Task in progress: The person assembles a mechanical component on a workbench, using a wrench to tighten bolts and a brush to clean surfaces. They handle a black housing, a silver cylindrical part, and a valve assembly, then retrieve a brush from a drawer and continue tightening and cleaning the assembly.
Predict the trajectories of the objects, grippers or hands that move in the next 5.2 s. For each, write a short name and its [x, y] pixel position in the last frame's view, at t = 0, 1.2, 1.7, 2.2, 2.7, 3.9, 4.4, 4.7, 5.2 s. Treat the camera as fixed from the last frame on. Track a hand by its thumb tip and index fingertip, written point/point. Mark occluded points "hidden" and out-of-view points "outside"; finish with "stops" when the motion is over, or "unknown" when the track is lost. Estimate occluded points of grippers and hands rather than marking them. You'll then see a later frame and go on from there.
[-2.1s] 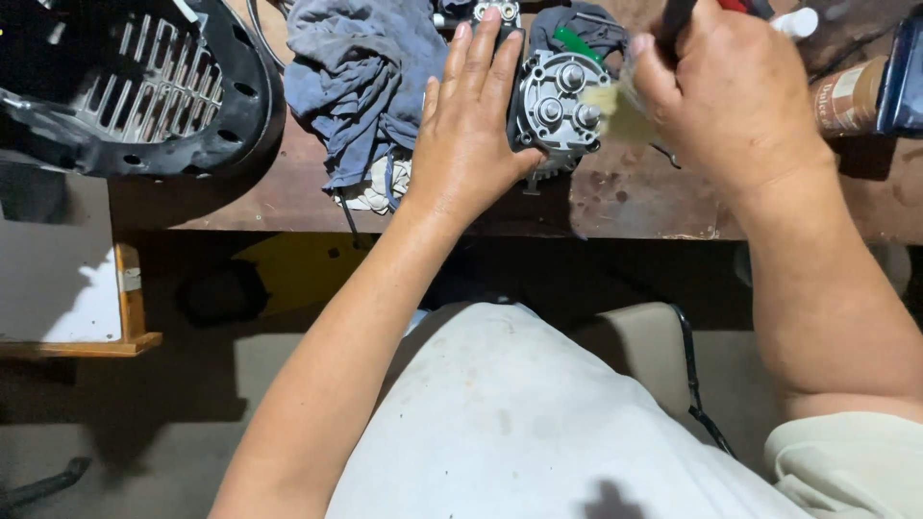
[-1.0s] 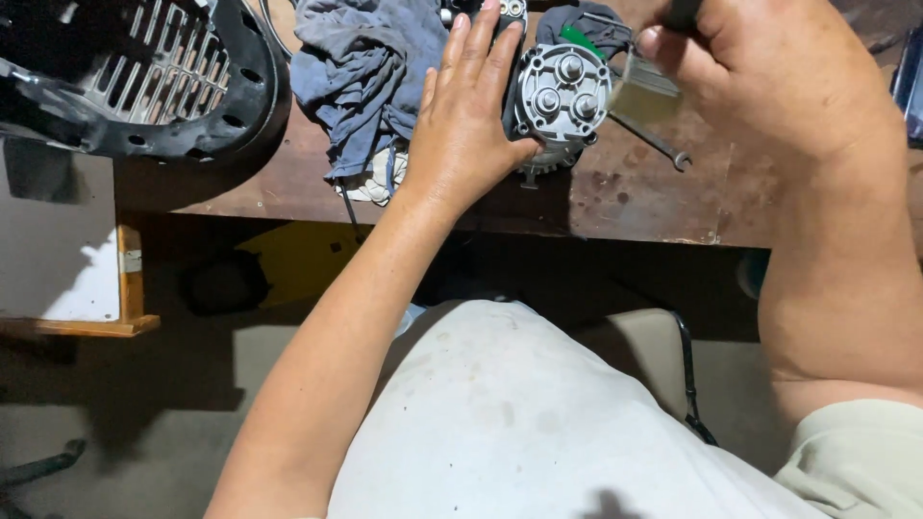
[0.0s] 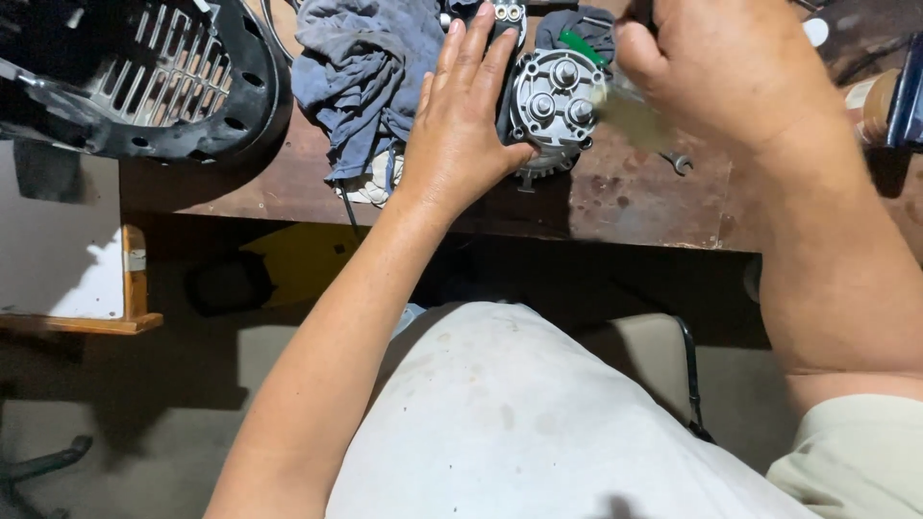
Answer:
paintbrush with black handle: [632, 84] [613, 88] [589, 85] [551, 87] [591, 77] [643, 64] [636, 81] [629, 79] [657, 75]
right hand: [642, 30]/[676, 28] [592, 83]/[596, 73] [575, 87]/[573, 79] [548, 103]/[551, 90] [581, 95]/[578, 90] [669, 4]/[697, 7] [630, 35]/[692, 86] [632, 14]/[663, 14] [629, 47]/[662, 62]

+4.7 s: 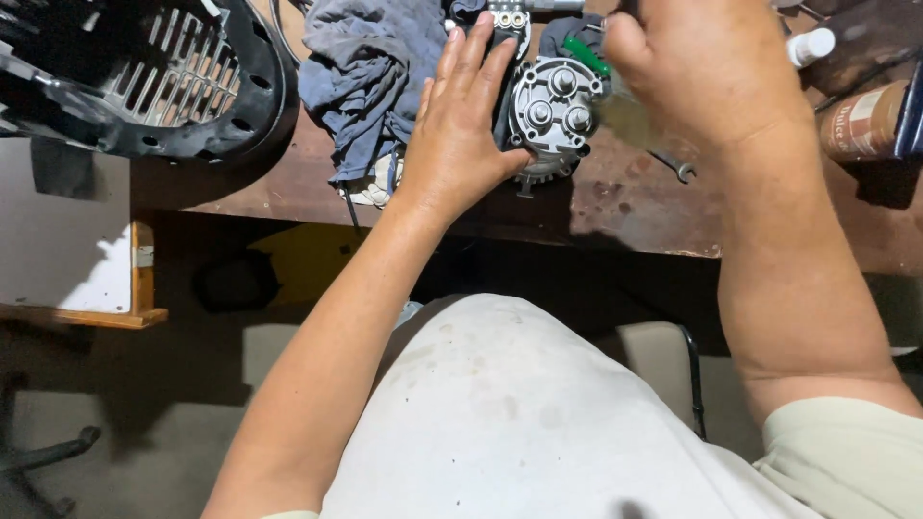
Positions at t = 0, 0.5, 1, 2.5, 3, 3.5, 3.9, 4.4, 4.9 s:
paintbrush with black handle: [626, 89] [647, 87] [604, 92] [627, 30] [634, 26] [643, 20] stops
silver valve assembly with pipes: [506, 19] [506, 19] [506, 19] [506, 19] [520, 23] outside [625, 28] [593, 65] [590, 62]
left hand: [533, 160]/[513, 41] [534, 164]/[514, 45] [543, 170]/[520, 38] [438, 180]/[411, 137] [437, 199]/[408, 166] [448, 135]/[426, 93] [463, 39]/outside [445, 81]/[442, 47] [447, 96]/[440, 52]
right hand: [633, 26]/[664, 26] [628, 58]/[661, 73] [579, 100]/[579, 102] [629, 46]/[656, 39] [549, 24]/[549, 9] outside [679, 49]/[685, 8] [648, 71]/[649, 33] [642, 82]/[645, 28]

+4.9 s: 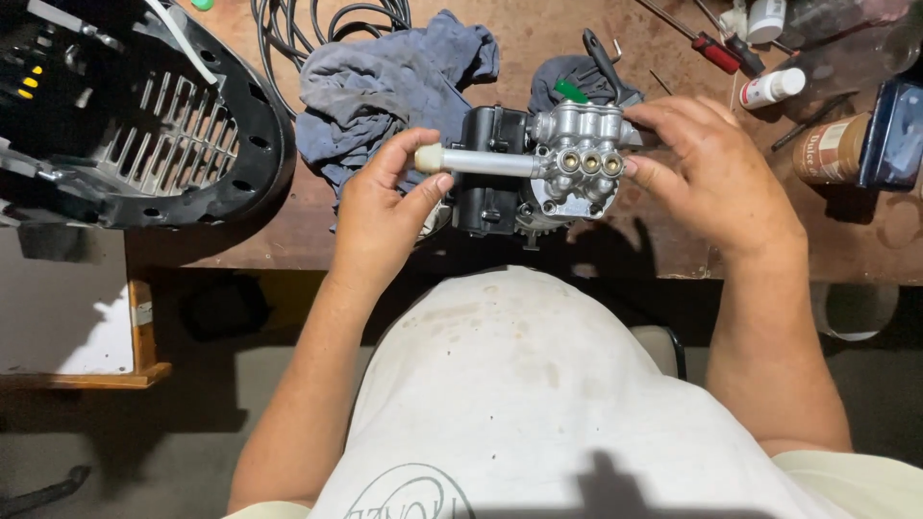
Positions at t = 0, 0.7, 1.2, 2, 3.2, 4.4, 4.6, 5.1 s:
silver valve assembly with pipes: [581, 156] [582, 158] [585, 154] [608, 155] [589, 149] stops
black bolt: hidden hidden hidden hidden outside [537, 167] [544, 155] [552, 147]
black bolt: hidden hidden hidden hidden outside [663, 205] stops
left hand: [446, 182]/[437, 141] [549, 219]/[546, 125] [551, 236]/[561, 116] [541, 205]/[608, 82] [534, 297]/[496, 271] [547, 171]/[532, 147] [542, 147]/[532, 151] [543, 143]/[532, 157]
right hand: [627, 164]/[627, 112] [584, 222]/[619, 104] [634, 204]/[671, 95] [643, 232]/[651, 185] outside [662, 189]/[639, 212] [649, 190]/[630, 208] [649, 198]/[630, 210]

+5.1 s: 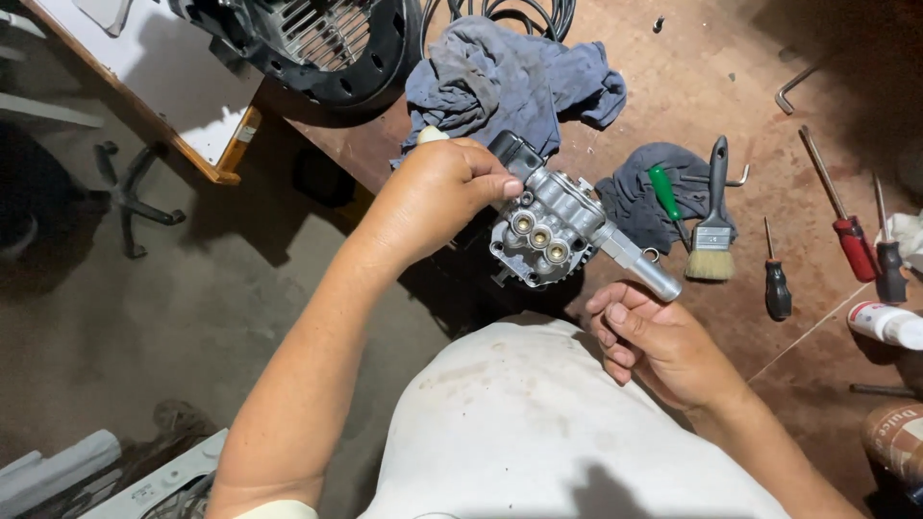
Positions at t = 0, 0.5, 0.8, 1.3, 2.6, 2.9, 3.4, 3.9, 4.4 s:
black bolt: [608, 319] [600, 318] [592, 322] [584, 320] [499, 259] [489, 250] [500, 245] [509, 240] [509, 240]
black bolt: hidden hidden hidden hidden hidden [634, 298] [575, 285] [503, 282] [497, 298]
left hand: [516, 187]/[508, 195] [575, 271]/[567, 255] [593, 333]/[607, 311] [591, 332]/[596, 301] [468, 259]/[486, 257] [462, 233]/[476, 234] [519, 279]/[542, 259] [500, 294]/[492, 280] [503, 304]/[511, 287]
right hand: [608, 309]/[588, 308] [620, 318]/[585, 313] [605, 311]/[583, 287] [604, 299]/[595, 300] [609, 260]/[612, 248] [603, 253]/[626, 254] [660, 293]/[587, 244] [512, 300]/[519, 294] [498, 328]/[500, 292]

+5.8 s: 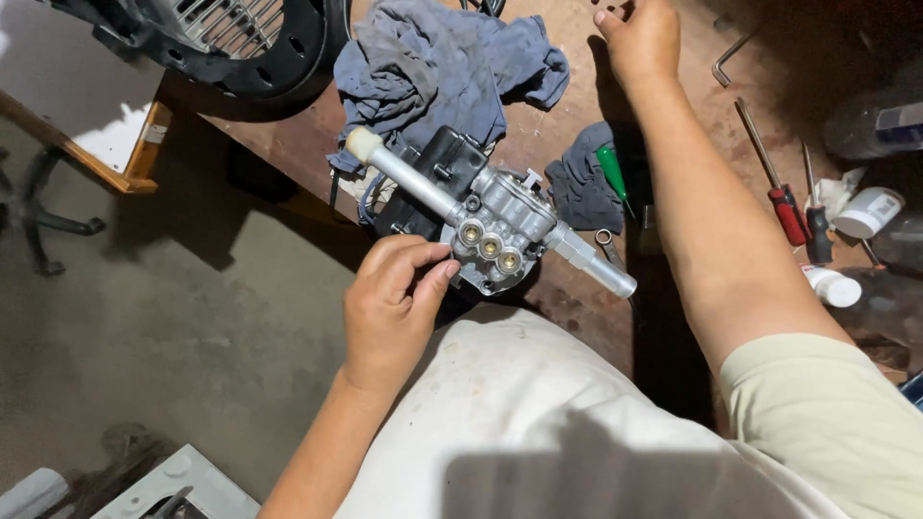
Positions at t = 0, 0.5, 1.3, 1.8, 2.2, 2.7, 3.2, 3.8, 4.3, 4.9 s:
black bolt: [620, 12] [642, 63] [509, 301] [499, 274] [497, 278] [496, 279] [489, 278] [485, 276] stops
left hand: [449, 262]/[443, 252] [462, 267]/[452, 237] [393, 259]/[404, 253] [325, 227]/[338, 226] [304, 205]/[316, 203] [302, 204]/[314, 203] [303, 208]/[314, 204] [304, 211]/[316, 207] stops
right hand: [597, 13]/[616, 16] [639, 21]/[638, 20] [506, 304]/[537, 292] [497, 280]/[533, 286] [513, 289]/[524, 290] [507, 282]/[521, 296] [507, 285]/[518, 290] [505, 283]/[517, 290] [501, 271]/[512, 295] [505, 272]/[517, 296]

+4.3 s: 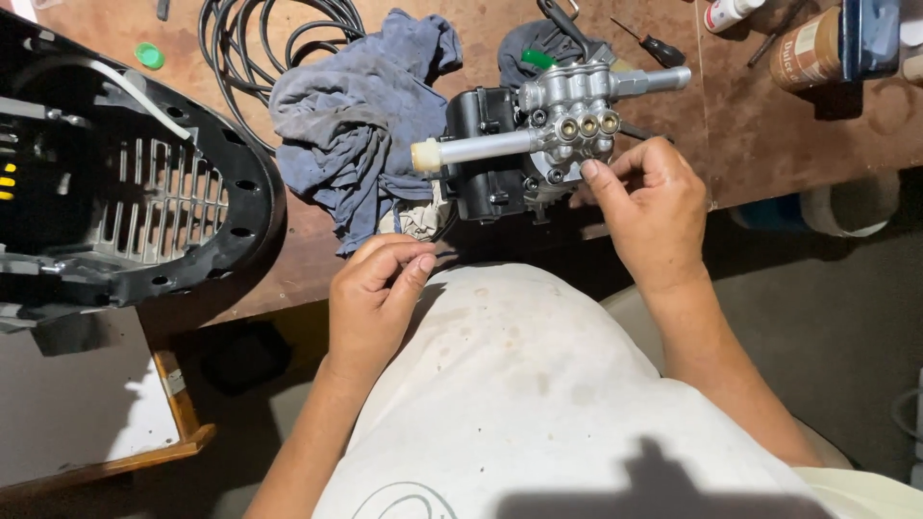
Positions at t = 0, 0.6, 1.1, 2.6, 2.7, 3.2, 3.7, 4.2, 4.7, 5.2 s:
small hex key: [575, 10] [575, 10] [575, 10] [575, 10] [575, 10] [575, 10] [575, 10] [575, 10] outside outside
left hand: [429, 258]/[433, 248] [432, 255]/[436, 245] [535, 216]/[520, 195] [548, 179]/[544, 172] [555, 177]/[534, 178] [548, 172]/[529, 175] [548, 173]/[541, 165] [544, 178]/[536, 183] [553, 177]/[547, 176] [567, 122]/[552, 97]
right hand: [593, 164]/[616, 172] [595, 163]/[618, 171] [590, 172]/[614, 158] [632, 183]/[621, 169] [612, 176]/[598, 168] [610, 156]/[603, 163] [607, 176]/[589, 168] [626, 89]/[622, 76] [565, 5]/outside outside

